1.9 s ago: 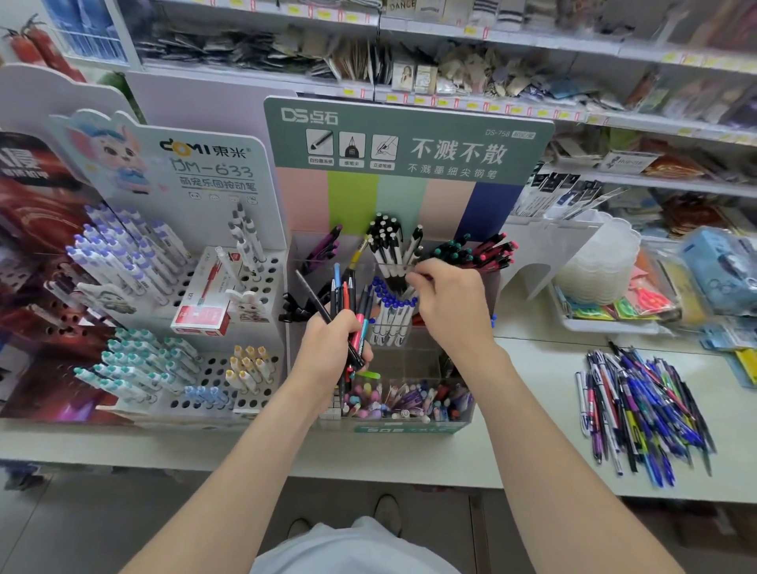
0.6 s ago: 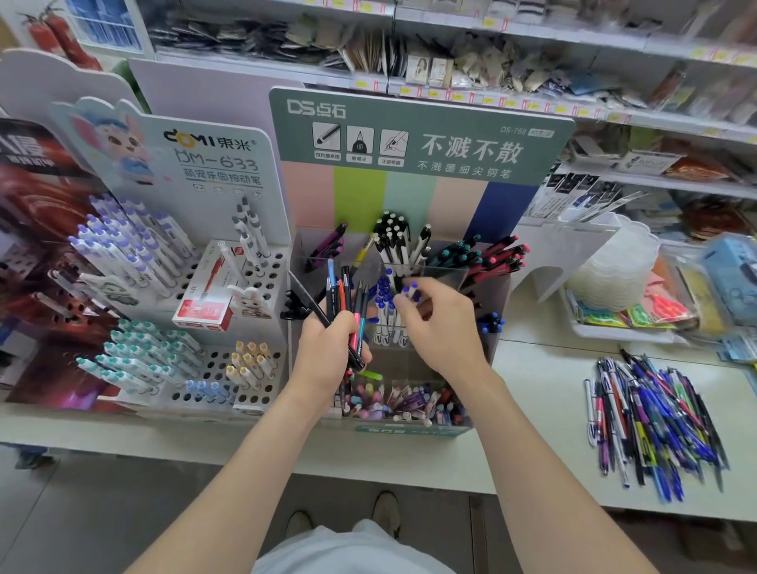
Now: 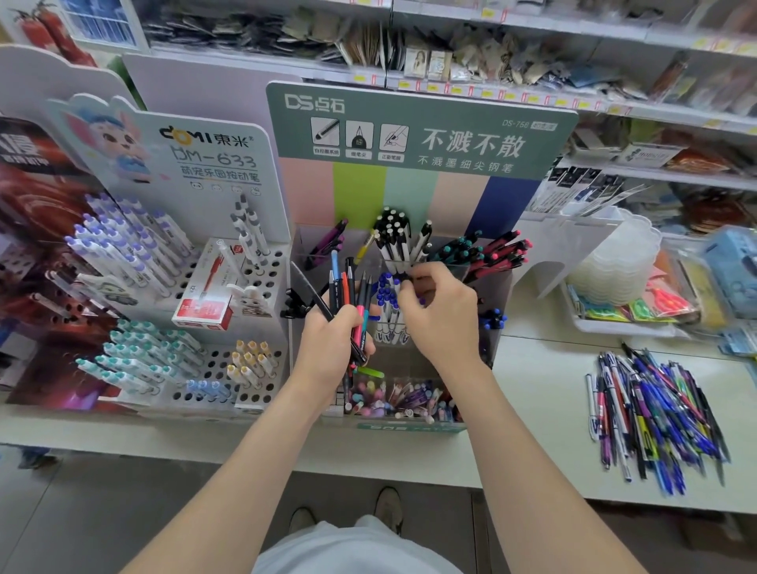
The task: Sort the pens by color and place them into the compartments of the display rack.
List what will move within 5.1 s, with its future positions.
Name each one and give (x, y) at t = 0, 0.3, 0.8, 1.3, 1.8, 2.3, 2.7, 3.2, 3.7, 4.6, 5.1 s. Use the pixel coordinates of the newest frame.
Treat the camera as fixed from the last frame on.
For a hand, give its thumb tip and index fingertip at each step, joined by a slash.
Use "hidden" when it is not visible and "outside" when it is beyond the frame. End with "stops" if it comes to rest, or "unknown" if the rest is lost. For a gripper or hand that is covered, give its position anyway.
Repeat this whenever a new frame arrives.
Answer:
bunch of assorted pens: (344, 302) (340, 298) (354, 304) (343, 302) (353, 302) (400, 287) (431, 269) (432, 268) (430, 256) (348, 282) (358, 288)
pair of pink and black pens: (360, 320) (356, 317) (370, 312) (360, 306) (379, 302) (518, 252) (530, 228) (500, 246) (495, 245) (495, 245) hidden
orange-red pen: (345, 291) (342, 290) (355, 300) (339, 299) (370, 321) (422, 326) (449, 305) (452, 303) (448, 296) hidden hidden
slim dark gray pen: (315, 295) (311, 291) (324, 288) (305, 294) (318, 286) hidden hidden hidden hidden (322, 263) (338, 274)
light blue pen: (336, 276) (332, 274) (344, 277) (321, 281) (329, 278) (378, 254) (416, 237) (418, 237) (415, 231) (333, 256) (349, 263)
left hand: (355, 317)/(364, 309) (352, 314)/(361, 309) (370, 314)/(390, 305) (361, 307)/(376, 293) (375, 308)/(383, 293) (423, 286)/(427, 272) (455, 279)/(461, 262) (458, 278)/(461, 261) (458, 262)/(448, 249) (365, 298)/(369, 292) (377, 307)/(384, 295)
right hand: (406, 282)/(407, 276) (401, 275)/(405, 282) (415, 267)/(414, 270) (365, 335)/(369, 304) (396, 327)/(393, 305) (559, 277)/(559, 251) (550, 229)/(541, 225) (520, 248)/(507, 250) (483, 242)/(500, 213) (413, 323)/(433, 288) (401, 303)/(411, 292)

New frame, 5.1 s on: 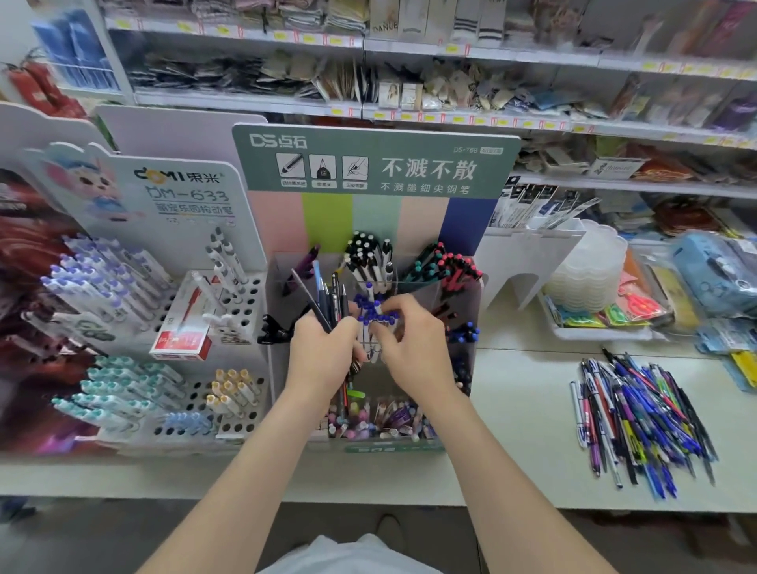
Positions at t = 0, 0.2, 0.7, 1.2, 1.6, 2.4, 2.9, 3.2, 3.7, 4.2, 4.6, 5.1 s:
bunch of assorted pens: (331, 310) (324, 309) (327, 310) (326, 312) (325, 311) (329, 310) (342, 311) (336, 310) (324, 317) (314, 347) (304, 346) (319, 364)
white pen with blue cap: hidden hidden hidden hidden hidden hidden hidden (368, 292) (406, 298) (386, 357) (371, 400) (371, 400)
slim dark gray pen: (311, 298) (304, 297) (308, 298) (307, 299) (307, 300) (307, 298) (323, 299) (315, 298) (302, 304) (288, 332) (281, 334) (288, 343)
light blue pen: (321, 286) (311, 282) (319, 285) (318, 286) (316, 285) (320, 278) (339, 282) (328, 282) (314, 287) (302, 320) (294, 320) (305, 334)
left hand: (350, 328)/(357, 316) (338, 323)/(345, 311) (339, 325)/(349, 311) (338, 328)/(349, 315) (338, 326)/(348, 314) (343, 327)/(356, 302) (351, 336)/(368, 320) (345, 328)/(359, 299) (335, 338)/(350, 314) (333, 372)/(345, 350) (325, 374)/(338, 356) (334, 380)/(353, 353)
right hand: (375, 323)/(384, 311) (368, 310)/(378, 307) (387, 294)/(393, 309) (386, 323)/(392, 310) (393, 310)/(391, 283) (390, 323)/(384, 285) (379, 294)/(386, 269) (373, 296)/(380, 297) (446, 264)/(451, 263) (381, 366)/(380, 359) (362, 277)/(372, 288) (396, 383)/(392, 368)

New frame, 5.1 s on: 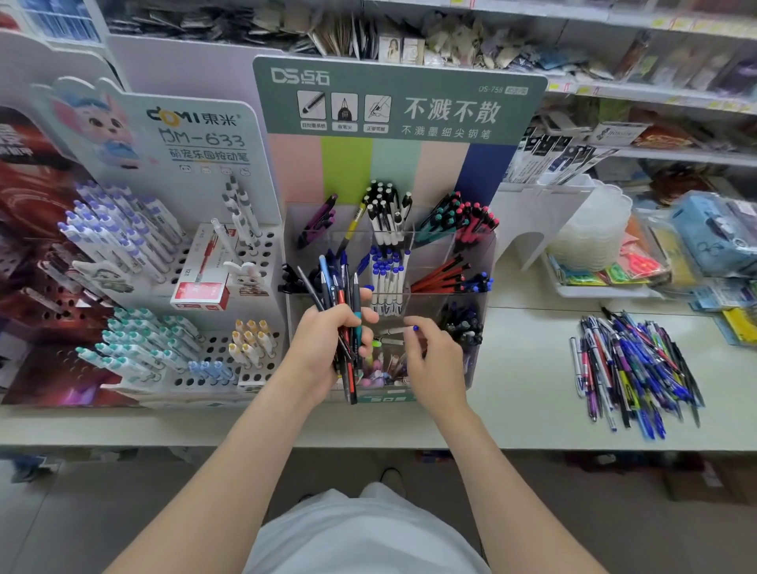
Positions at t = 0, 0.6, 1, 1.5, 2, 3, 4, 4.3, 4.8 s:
bunch of assorted pens: (341, 310) (346, 289) (360, 291) (371, 294) (366, 288) (334, 259) (332, 248) (313, 242) (307, 242)
orange-red pen: (350, 365) (364, 313) (366, 283) (462, 262) (436, 276) (438, 264) hidden hidden hidden
pair of yellow and black pens: hidden (336, 297) (364, 327) (374, 318) (370, 311) (342, 281) (380, 219) (371, 182) (351, 215)
slim dark gray pen: (310, 290) (307, 278) (341, 285) (346, 285) (335, 279) (312, 270) (309, 231) (283, 227) (273, 229)
teal and black pen: hidden (377, 304) (384, 294) (392, 303) (388, 289) (360, 261) (330, 277) (323, 281) (317, 270)
light blue pen: (326, 282) (315, 265) (343, 266) (354, 270) (351, 261) (313, 235) (323, 223) (302, 220) (298, 222)
left hand: (356, 325)/(373, 300) (367, 284)/(362, 258) (386, 297)/(386, 261) (393, 299)/(393, 268) (379, 289)/(388, 260) (342, 262)/(363, 243) (353, 274)/(353, 254) (321, 272)/(323, 229) (316, 269)/(319, 239)
right hand: (412, 331)/(407, 318) (387, 330)/(395, 313) (391, 320)/(397, 324) (514, 280)/(507, 270) (448, 276)/(446, 261) (359, 315)/(360, 294) (417, 229)/(406, 215) (403, 163)/(377, 160) (370, 190)/(344, 198)

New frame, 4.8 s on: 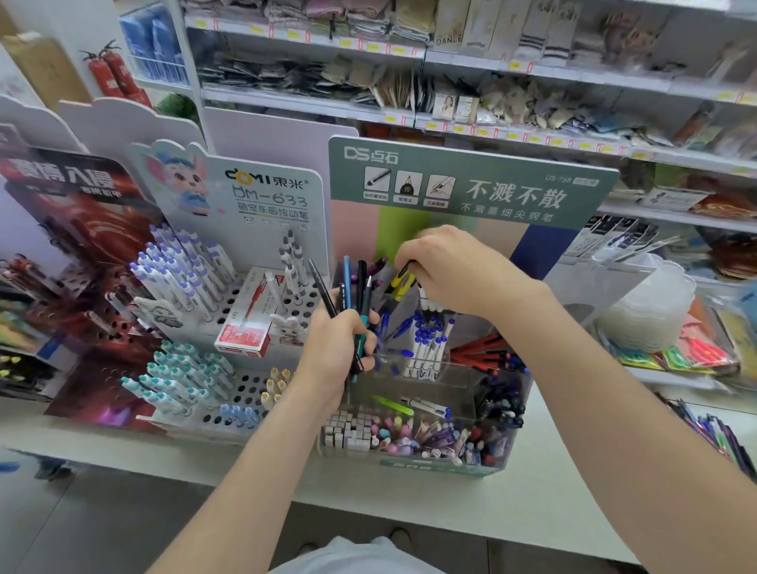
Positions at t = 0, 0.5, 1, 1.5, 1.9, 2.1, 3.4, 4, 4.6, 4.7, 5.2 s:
bunch of assorted pens: (354, 305) (367, 329) (374, 356) (388, 356) (398, 364) (383, 347) (364, 354) (314, 313) (352, 315) (362, 309) hidden
slim dark gray pen: (323, 290) (339, 308) (348, 333) (378, 344) (418, 323) (441, 310) hidden hidden hidden hidden hidden
small bunch of black pens: hidden hidden hidden (397, 355) (400, 368) (377, 354) (390, 337) (354, 324) (351, 331) (351, 333) (347, 340)
teal and black pen: (361, 335) (380, 343) (381, 365) (381, 364) (381, 363) (381, 363) hidden hidden (362, 327) (377, 320) (566, 286)
light blue pen: (348, 285) (378, 297) (396, 322) (394, 330) (392, 336) (391, 339) hidden (314, 303) (343, 300) (352, 294) (427, 287)
left hand: (360, 334)/(366, 302) (374, 349)/(397, 319) (377, 374)/(414, 340) (396, 383)/(408, 379) (424, 383)/(425, 384) (423, 359)/(413, 362) (369, 368)/(377, 361) (319, 337)/(334, 324) (357, 323)/(363, 302) (372, 318)/(375, 297) (414, 314)/(436, 310)
right hand: (422, 261)/(396, 265) (399, 273)/(389, 289) (411, 308)/(401, 320) (408, 320)/(392, 332) (405, 313)/(407, 341) (497, 296)/(490, 313) (425, 303)/(418, 309) (361, 300)/(363, 297) (383, 345)/(390, 330) (397, 343)/(408, 324) (622, 273)/(603, 276)

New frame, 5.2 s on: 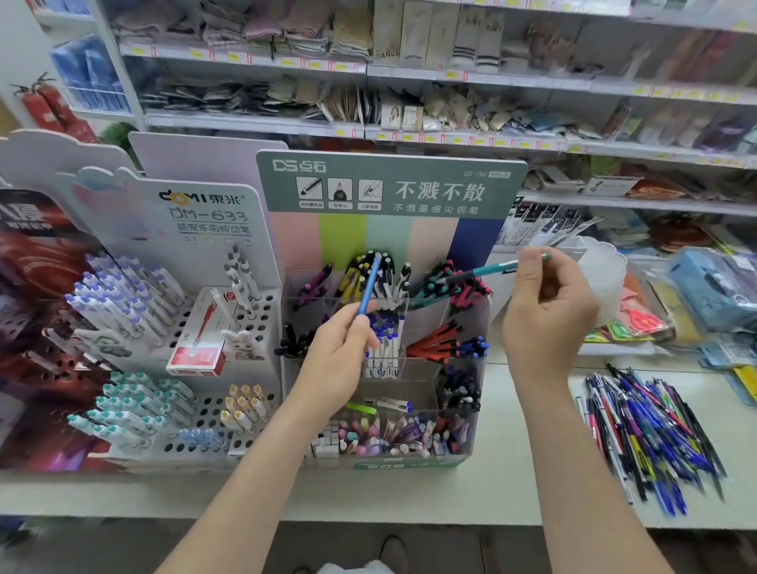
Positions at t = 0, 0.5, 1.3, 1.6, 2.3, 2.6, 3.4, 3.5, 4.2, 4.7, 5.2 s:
light blue pen: (370, 285) (371, 307) hidden hidden hidden hidden hidden hidden hidden hidden hidden
handful of white, red and purple pens: (601, 432) (601, 432) (601, 432) (601, 432) (601, 432) (601, 432) (598, 434) (602, 432) (592, 427) (588, 420) (589, 431)
left hand: (360, 313)/(381, 307) (349, 333)/(364, 326) (268, 403)/(294, 390) (323, 406)/(342, 403) (619, 489)/(634, 501) (649, 482)/(639, 474) (604, 421)/(566, 413) (606, 418)/(570, 412) (595, 417)/(564, 413) (604, 429)/(567, 416) (593, 425)/(563, 416)
right hand: (534, 252)/(521, 258) (439, 265)/(437, 257) (323, 397)/(320, 399) (375, 422)/(365, 415) (678, 544)/(656, 526) (707, 548)/(682, 532) (676, 456)/(664, 460) (677, 451)/(666, 458) (671, 439)/(655, 442) (663, 449)/(654, 453) (602, 478)/(609, 478)

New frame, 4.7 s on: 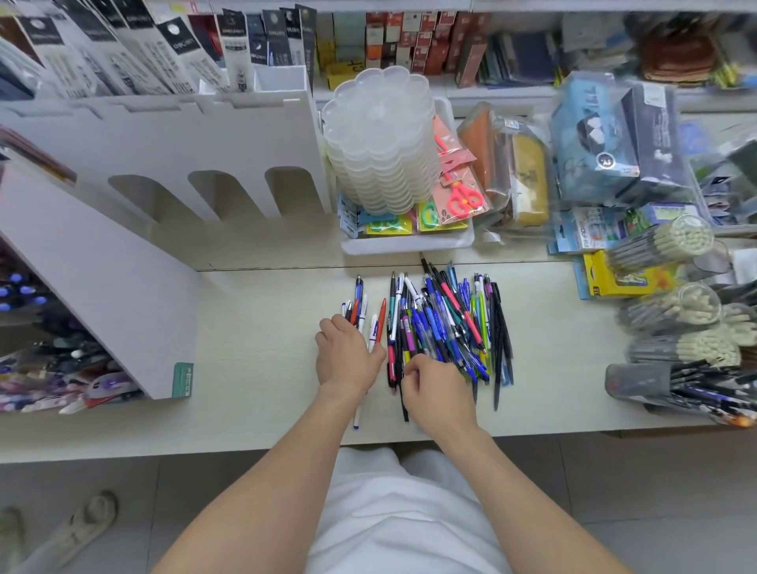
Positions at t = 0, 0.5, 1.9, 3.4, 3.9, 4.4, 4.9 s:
handful of white, red and purple pens: (364, 334) (361, 347) (342, 324) (396, 331) (393, 364) (146, 472) outside
blue and black pen: (358, 296) (362, 297) (343, 290) (471, 279) (410, 330) (126, 465) outside
white pen with blue clip: hidden hidden hidden (391, 285) (398, 315) (123, 418) outside
left hand: (379, 343)/(342, 330) (367, 339)/(341, 329) (353, 323)/(334, 330) (414, 285)/(426, 310) (440, 356)/(433, 358) (153, 487)/(184, 439) outside
right hand: (415, 371)/(409, 374) (352, 399)/(367, 397) (343, 378)/(336, 372) (493, 252)/(495, 243) (436, 295)/(434, 254) (165, 387)/(158, 389) outside

